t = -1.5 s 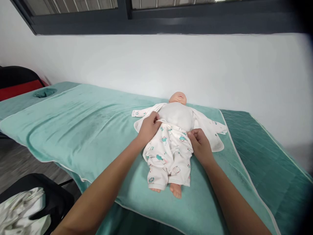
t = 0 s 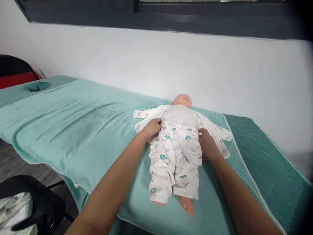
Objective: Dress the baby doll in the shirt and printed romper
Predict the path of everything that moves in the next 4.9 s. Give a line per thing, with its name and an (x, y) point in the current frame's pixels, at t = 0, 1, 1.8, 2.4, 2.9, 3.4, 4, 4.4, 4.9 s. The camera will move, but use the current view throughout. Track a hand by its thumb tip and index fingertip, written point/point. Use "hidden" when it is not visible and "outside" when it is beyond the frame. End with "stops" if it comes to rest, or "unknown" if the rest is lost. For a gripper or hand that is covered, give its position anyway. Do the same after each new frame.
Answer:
white printed romper: (176, 158) (178, 159) (177, 157) (178, 158) (175, 153) (175, 155) (175, 153) stops
left hand: (162, 130)/(164, 127) (165, 129)/(170, 122) (161, 124)/(165, 118) (167, 122)/(170, 120) (164, 114)/(163, 118) (172, 114)/(168, 115) (169, 109)/(165, 112) (163, 112)/(160, 115) (162, 120)/(164, 119)
right hand: (194, 138)/(196, 132) (193, 133)/(190, 126) (198, 132)/(200, 127) (192, 133)/(196, 129) (186, 116)/(193, 120) (186, 114)/(190, 118) (187, 111)/(190, 116) (195, 118)/(197, 121) (196, 135)/(196, 131)

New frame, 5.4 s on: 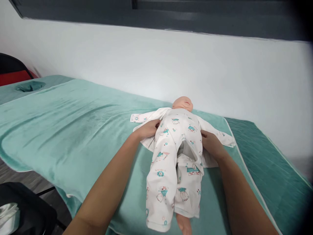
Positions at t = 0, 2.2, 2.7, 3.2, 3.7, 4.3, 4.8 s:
right hand: (196, 137)/(193, 137) (191, 132)/(189, 132) (195, 133)/(196, 136) (196, 130)/(193, 126) (201, 123)/(199, 122) (189, 116)/(191, 122) (190, 112)/(191, 114)

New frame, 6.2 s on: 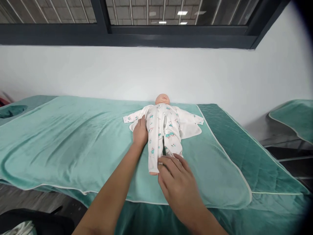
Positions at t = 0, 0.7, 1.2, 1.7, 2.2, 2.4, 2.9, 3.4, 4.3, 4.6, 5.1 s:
white printed romper: (164, 136) (165, 136) (164, 136) (165, 138) (166, 138) (165, 139) (164, 138) (165, 141) (165, 142) (165, 142) (163, 146)
left hand: (145, 126)/(145, 115) (146, 127)/(149, 125) (145, 127)/(149, 127) (144, 128)/(149, 127) (144, 128)/(149, 128) (144, 128)/(148, 128) (144, 128)/(148, 128) (150, 130)/(152, 128) unknown
right hand: (163, 170)/(157, 168) (165, 174)/(159, 173) (180, 163)/(180, 155) (187, 171)/(186, 167) (184, 174)/(180, 167) (181, 173)/(178, 162) (175, 174)/(170, 170) (176, 141)/(171, 137) (172, 140)/(170, 137) (172, 142)/(169, 138) (194, 131)/(197, 130)

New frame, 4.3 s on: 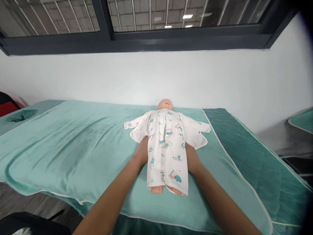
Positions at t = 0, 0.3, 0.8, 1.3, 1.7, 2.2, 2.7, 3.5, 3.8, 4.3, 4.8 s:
right hand: (174, 150)/(172, 146) (174, 152)/(171, 147) (199, 140)/(202, 139) (179, 126)/(183, 131) (175, 125)/(181, 135) (166, 111)/(169, 113) (166, 106)/(165, 109) (163, 112)/(164, 111) (163, 113)/(164, 111) (164, 114)/(164, 111) (164, 112)/(166, 112)

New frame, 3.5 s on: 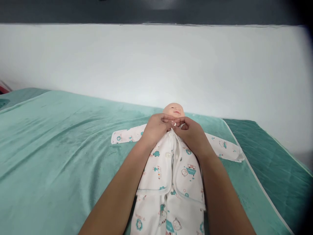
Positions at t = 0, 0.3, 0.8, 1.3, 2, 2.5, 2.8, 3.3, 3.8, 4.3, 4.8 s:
left hand: (176, 123)/(176, 120) (174, 127)/(175, 119) (173, 129)/(173, 120) (174, 125)/(172, 121) (174, 126)/(172, 121) (172, 126)/(170, 120) (172, 129)/(171, 122) (173, 127)/(172, 122) (176, 123)/(173, 121) (169, 124)/(179, 123) (168, 123)/(176, 123)
right hand: (173, 126)/(174, 124) (173, 128)/(175, 124) (174, 130)/(174, 124) (174, 126)/(177, 127) (175, 127)/(176, 127) (176, 126)/(176, 125) (180, 127)/(175, 128) (179, 125)/(176, 124) (177, 126)/(175, 126) (185, 126)/(176, 125) (185, 127)/(174, 128)

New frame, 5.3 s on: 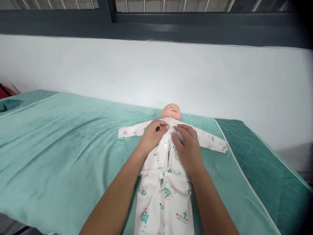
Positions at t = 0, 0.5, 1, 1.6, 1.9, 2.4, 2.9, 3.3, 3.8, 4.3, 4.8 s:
left hand: (169, 125)/(169, 127) (167, 131)/(165, 133) (172, 129)/(170, 130) (171, 132)/(168, 132) (171, 132)/(167, 134) (171, 133)/(168, 132) (170, 133)/(165, 131) (168, 134)/(165, 133) (166, 148)/(165, 146) (169, 147)/(167, 147) (170, 145)/(168, 146)
right hand: (175, 133)/(174, 128) (171, 135)/(174, 139) (175, 129)/(174, 130) (171, 134)/(171, 131) (169, 137)/(171, 133) (169, 137)/(169, 134) (167, 137)/(166, 134) (167, 138)/(170, 129) (172, 150)/(179, 158) (173, 139)/(175, 151) (171, 138)/(173, 154)

